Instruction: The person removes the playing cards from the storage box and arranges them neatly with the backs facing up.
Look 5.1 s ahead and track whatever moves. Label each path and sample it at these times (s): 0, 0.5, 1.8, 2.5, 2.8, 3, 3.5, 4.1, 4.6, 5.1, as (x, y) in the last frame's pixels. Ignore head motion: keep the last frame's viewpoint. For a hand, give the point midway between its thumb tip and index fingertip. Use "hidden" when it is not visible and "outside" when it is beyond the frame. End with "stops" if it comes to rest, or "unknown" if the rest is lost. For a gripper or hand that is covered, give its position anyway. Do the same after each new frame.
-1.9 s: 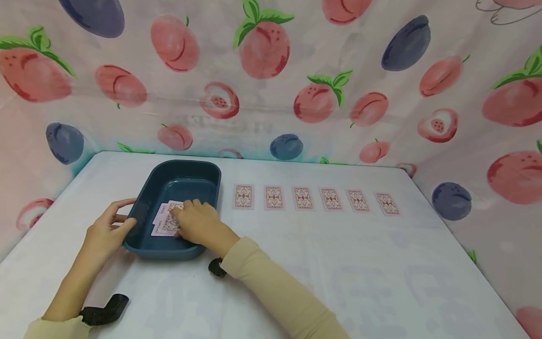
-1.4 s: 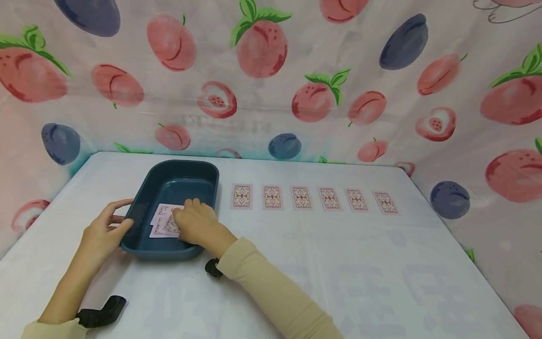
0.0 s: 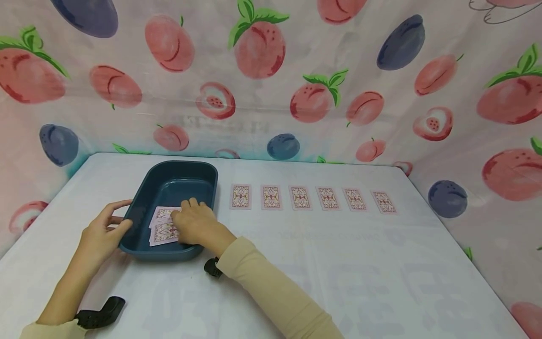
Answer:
pink patterned playing card: (169, 233) (168, 233) (218, 206) (238, 229) (239, 232) stops
right hand: (178, 230) (176, 226) (232, 196) (250, 216) (251, 219) (250, 220) (250, 222) (250, 223) (249, 221) (237, 212)

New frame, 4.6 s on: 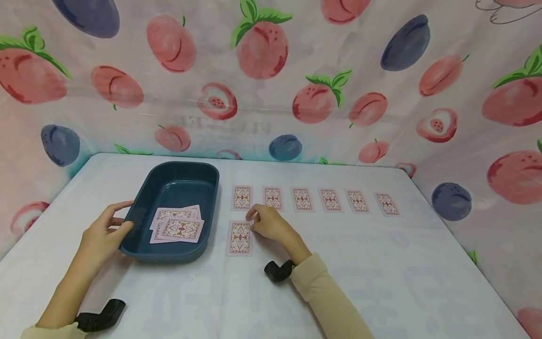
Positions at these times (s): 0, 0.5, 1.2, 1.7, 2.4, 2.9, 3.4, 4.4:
pink patterned playing card: (181, 229) (181, 229) (181, 229) (181, 229) (171, 229) (169, 233) (171, 238) (232, 212)
right hand: (251, 223) (239, 214) (186, 227) (172, 232) (178, 232) (178, 232) (170, 226) (241, 195)

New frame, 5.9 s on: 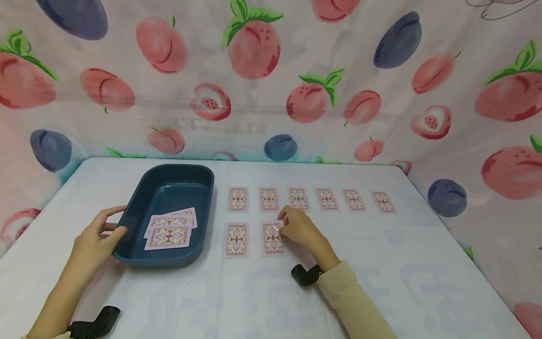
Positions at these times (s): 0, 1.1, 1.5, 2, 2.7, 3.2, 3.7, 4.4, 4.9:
right hand: (280, 225) (279, 226) (280, 225) (252, 216) (189, 228) (163, 239) (160, 241) (167, 240) (162, 236)

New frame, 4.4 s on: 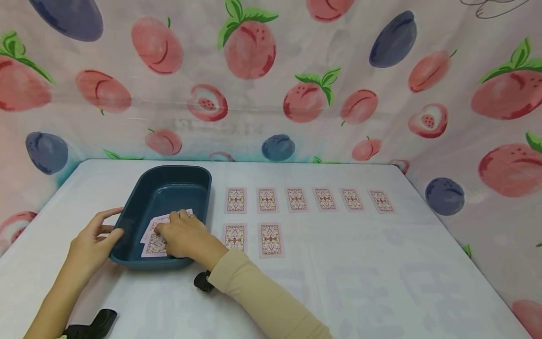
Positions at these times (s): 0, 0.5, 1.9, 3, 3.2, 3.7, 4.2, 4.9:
pink patterned playing card: (158, 244) (158, 245) (160, 235) (188, 215) (200, 210) (252, 207) (299, 220) (307, 234)
right hand: (164, 242) (159, 238) (159, 224) (195, 204) (209, 201) (261, 199) (307, 207) (312, 222)

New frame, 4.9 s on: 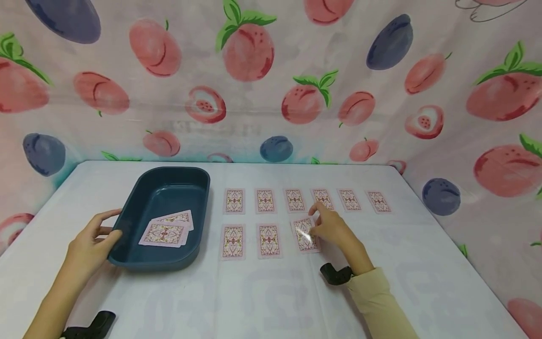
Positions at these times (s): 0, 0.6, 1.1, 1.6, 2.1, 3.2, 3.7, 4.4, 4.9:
right hand: (311, 223) (310, 227) (310, 229) (310, 228) (311, 226) (171, 239) (159, 240) (166, 237) (167, 237)

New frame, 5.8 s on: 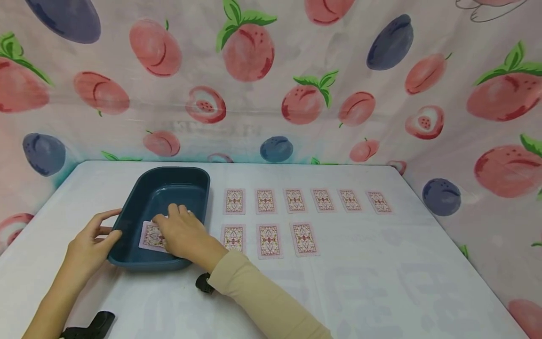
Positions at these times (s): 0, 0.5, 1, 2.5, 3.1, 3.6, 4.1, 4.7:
pink patterned playing card: (156, 237) (155, 239) (155, 237) (283, 203) (328, 216) (338, 229) (339, 234) (338, 237)
right hand: (162, 231) (158, 231) (159, 224) (292, 196) (336, 206) (344, 216) (344, 224) (343, 228)

